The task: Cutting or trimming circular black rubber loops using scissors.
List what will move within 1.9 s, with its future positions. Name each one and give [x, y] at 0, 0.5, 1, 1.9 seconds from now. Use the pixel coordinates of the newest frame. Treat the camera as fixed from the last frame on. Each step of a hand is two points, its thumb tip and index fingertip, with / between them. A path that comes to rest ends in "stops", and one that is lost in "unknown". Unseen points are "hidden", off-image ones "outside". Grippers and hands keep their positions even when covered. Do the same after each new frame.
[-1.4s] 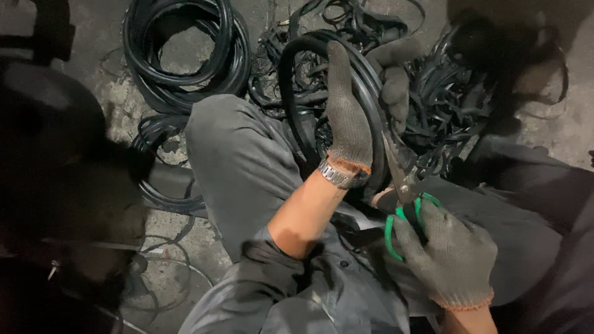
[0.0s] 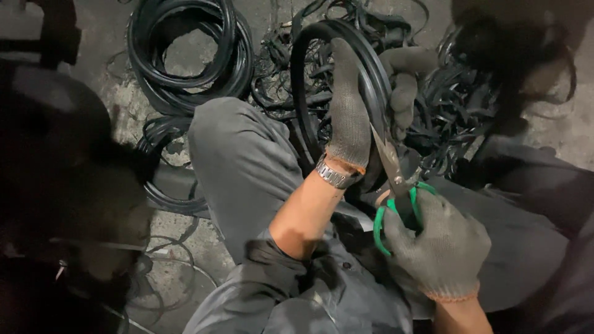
green-handled scissors: [398, 181] [403, 171] [408, 170] [414, 170]
left hand: [338, 45]/[419, 66] [345, 47]/[427, 68] [349, 49]/[425, 74] [371, 64]/[444, 88]
right hand: [388, 208]/[412, 197] [390, 202]/[420, 188] [401, 208]/[422, 190] [404, 208]/[423, 194]

